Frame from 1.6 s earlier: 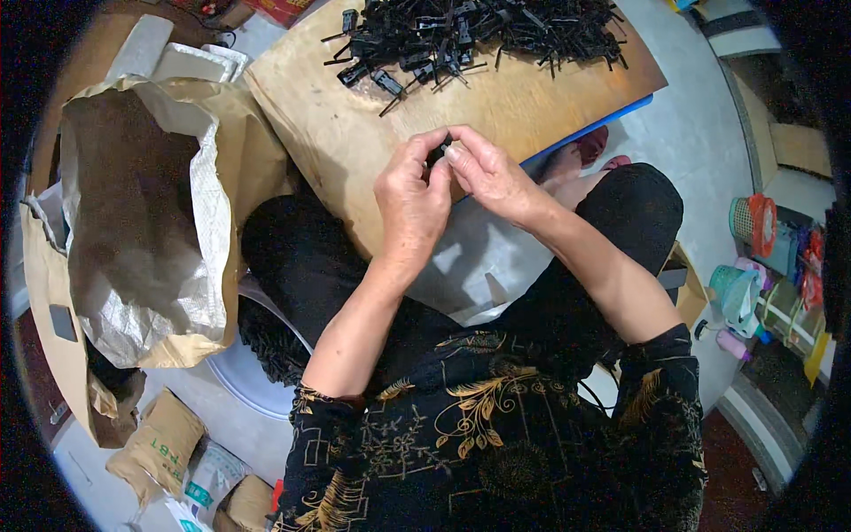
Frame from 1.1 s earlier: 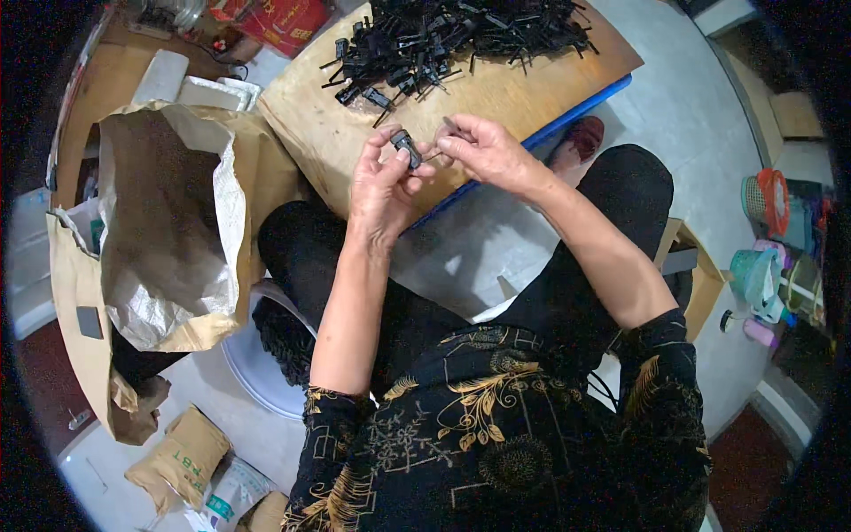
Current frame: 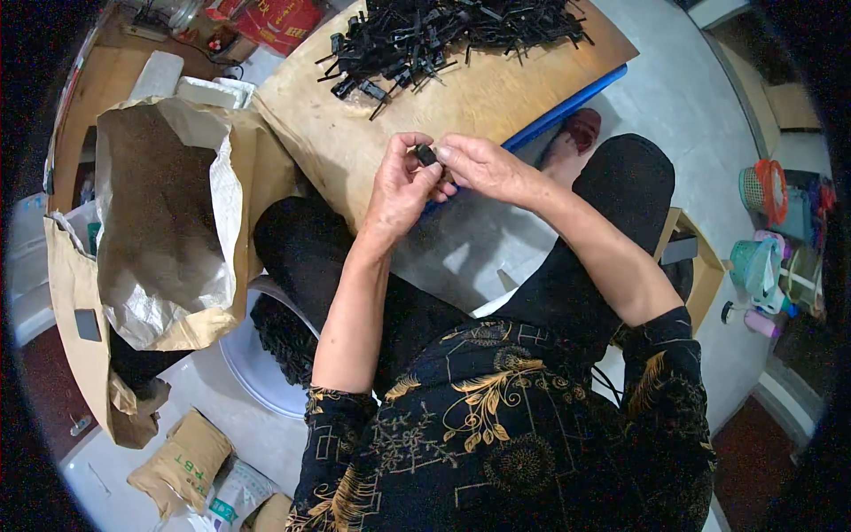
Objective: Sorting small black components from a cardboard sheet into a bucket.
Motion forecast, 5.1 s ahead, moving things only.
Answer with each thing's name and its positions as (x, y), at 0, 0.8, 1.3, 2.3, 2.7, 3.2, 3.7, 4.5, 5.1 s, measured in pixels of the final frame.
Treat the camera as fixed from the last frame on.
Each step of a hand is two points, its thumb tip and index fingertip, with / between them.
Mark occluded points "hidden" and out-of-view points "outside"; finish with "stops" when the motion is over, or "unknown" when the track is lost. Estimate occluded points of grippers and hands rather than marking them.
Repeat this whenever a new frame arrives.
small black plastic component: (425, 154) (382, 145) (396, 177) (406, 184) hidden hidden hidden (417, 206) hidden
small black plastic component: (375, 92) (375, 92) (375, 92) (411, 130) (425, 133) (420, 132) (395, 126) (444, 150) (424, 143)
left hand: (438, 165)/(430, 141) (388, 144)/(377, 137) (383, 143)/(384, 139) (404, 134)/(408, 121) (433, 146)/(424, 120) (428, 146)/(422, 124) (408, 140)/(391, 117) (441, 151)/(437, 121) (438, 158)/(428, 126)
right hand: (438, 149)/(440, 171) (392, 127)/(397, 139) (408, 93)/(409, 86) (446, 154)/(441, 140) (442, 134)/(428, 130) (429, 135)/(418, 135) (419, 127)/(415, 124) (452, 136)/(442, 143) (439, 137)/(443, 160)

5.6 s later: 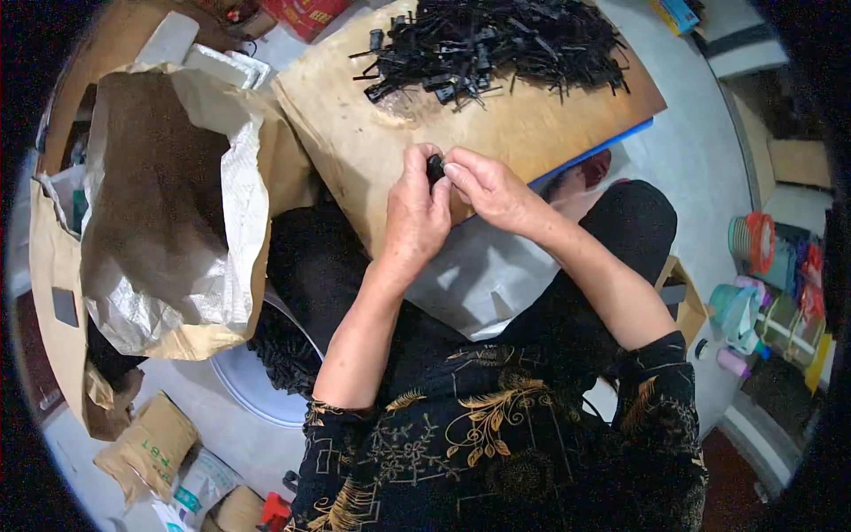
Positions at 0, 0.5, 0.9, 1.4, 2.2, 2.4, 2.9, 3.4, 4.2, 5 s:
small black plastic component: hidden (406, 202) (406, 203) hidden hidden hidden hidden hidden (430, 226) hidden
small black plastic component: (435, 168) (386, 159) (402, 179) hidden hidden hidden (436, 178) (448, 184) (425, 202) (425, 191)
small black plastic component: (380, 89) (380, 89) (382, 101) (409, 109) (454, 167) (451, 163) (447, 151) (457, 164) (443, 154) (490, 178)
small metal trimming blade: hidden hidden hidden (436, 81) hidden hidden hidden hidden (489, 143) (499, 147)
left hand: (445, 179)/(434, 152) (387, 148)/(382, 142) (385, 141)/(391, 151) (414, 150)/(387, 115) (472, 173)/(457, 150) (466, 167)/(451, 145) (462, 161)/(442, 135) (473, 175)/(460, 154) (444, 155)/(435, 121) (489, 187)/(491, 158)
right hand: (447, 168)/(452, 181) (402, 99)/(404, 94) (399, 96)/(395, 88) (419, 96)/(435, 103) (479, 160)/(477, 177) (478, 167)/(465, 172) (477, 153)/(465, 155) (475, 167)/(476, 175) (479, 157)/(464, 163) (489, 168)/(480, 170)

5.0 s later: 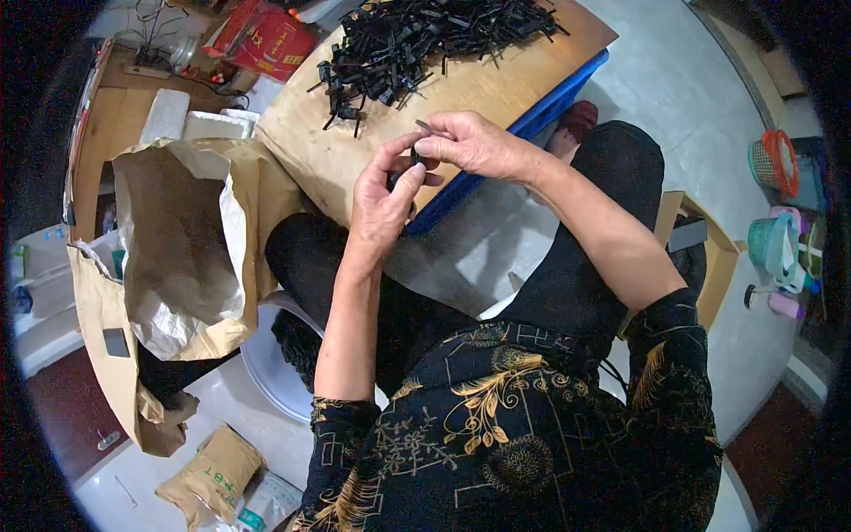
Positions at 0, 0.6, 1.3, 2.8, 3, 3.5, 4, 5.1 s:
small black plastic component: (418, 156) (389, 143) (357, 179) hidden hidden hidden hidden hidden
small black plastic component: (348, 113) (348, 113) (348, 113) (421, 136) (416, 138) (416, 139) (412, 148) (423, 159)
left hand: (422, 164)/(421, 138) (395, 159)/(384, 139) (361, 190)/(353, 170) (422, 153)/(412, 123) (410, 152)/(404, 124) (406, 150)/(400, 125) (403, 152)/(398, 130) (432, 170)/(423, 135)
right hand: (416, 147)/(417, 153) (395, 147)/(386, 154) (383, 156)/(383, 165) (417, 132)/(420, 138) (420, 126)/(411, 139) (407, 138)/(397, 137) (403, 142)/(399, 151) (419, 152)/(422, 160)

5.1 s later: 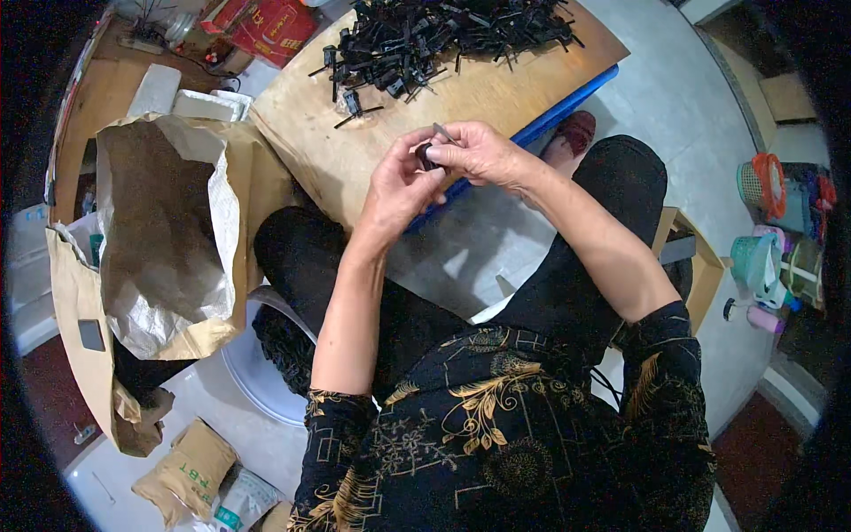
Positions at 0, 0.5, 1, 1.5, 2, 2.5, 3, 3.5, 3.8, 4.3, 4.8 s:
small black plastic component: (427, 156) (402, 158) (376, 151) (365, 176) (395, 186) hidden hidden hidden hidden (389, 192) hidden
small black plastic component: (352, 102) (352, 102) (352, 102) (352, 102) (392, 127) (409, 139) (417, 138) (409, 138) (395, 134) (393, 143) (425, 156)
left hand: (443, 169)/(434, 132) (419, 166)/(410, 146) (384, 158)/(370, 142) (332, 148)/(348, 154) (378, 134)/(393, 126) (415, 148)/(403, 129) (427, 152)/(417, 127) (411, 152)/(403, 128) (401, 148)/(391, 126) (388, 148)/(380, 127) (426, 165)/(420, 138)
right hand: (430, 148)/(432, 157) (416, 156)/(421, 171) (383, 151)/(392, 160) (381, 106)/(385, 95) (423, 143)/(418, 137) (437, 143)/(429, 135) (424, 138)/(414, 134) (412, 138)/(403, 136) (410, 138)/(405, 134) (422, 147)/(417, 148) (423, 148)/(429, 150)

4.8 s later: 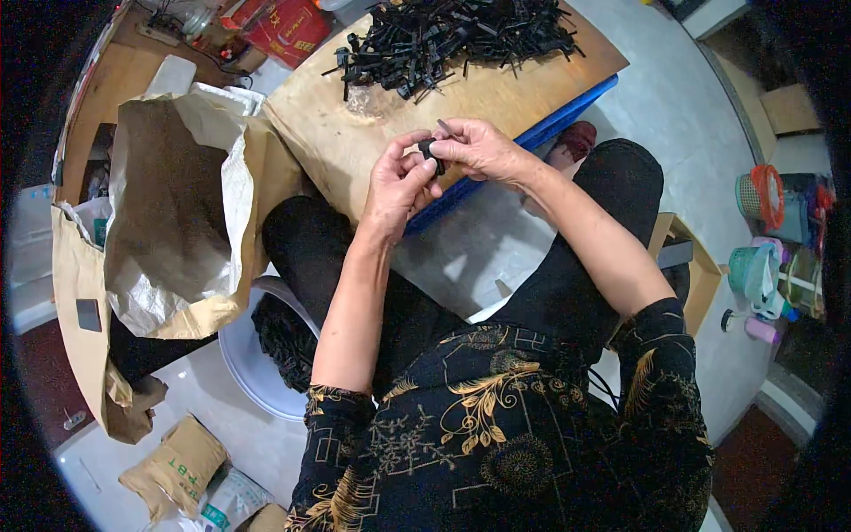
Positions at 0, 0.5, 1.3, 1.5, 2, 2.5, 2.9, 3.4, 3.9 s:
small black plastic component: (431, 153) (424, 155) (400, 155) (389, 151) (302, 253) hidden hidden hidden hidden
small black plastic component: (406, 90) (406, 90) (406, 90) (406, 90) (406, 90) (407, 93) (395, 119) stops
left hand: (431, 161)/(427, 136) (439, 166)/(427, 142) (411, 161)/(401, 147) (400, 158)/(390, 144) (320, 244)/(303, 230) (281, 336)/(269, 324) (371, 212)/(350, 184) (407, 128)/(406, 121) (429, 143)/(414, 122)
right hand: (430, 144)/(435, 147) (428, 145)/(433, 159) (414, 156)/(420, 163) (403, 152)/(410, 156) (428, 94)/(426, 80) (445, 88)/(446, 84) (415, 106)/(424, 112) (434, 142)/(437, 144) (427, 137)/(428, 144)

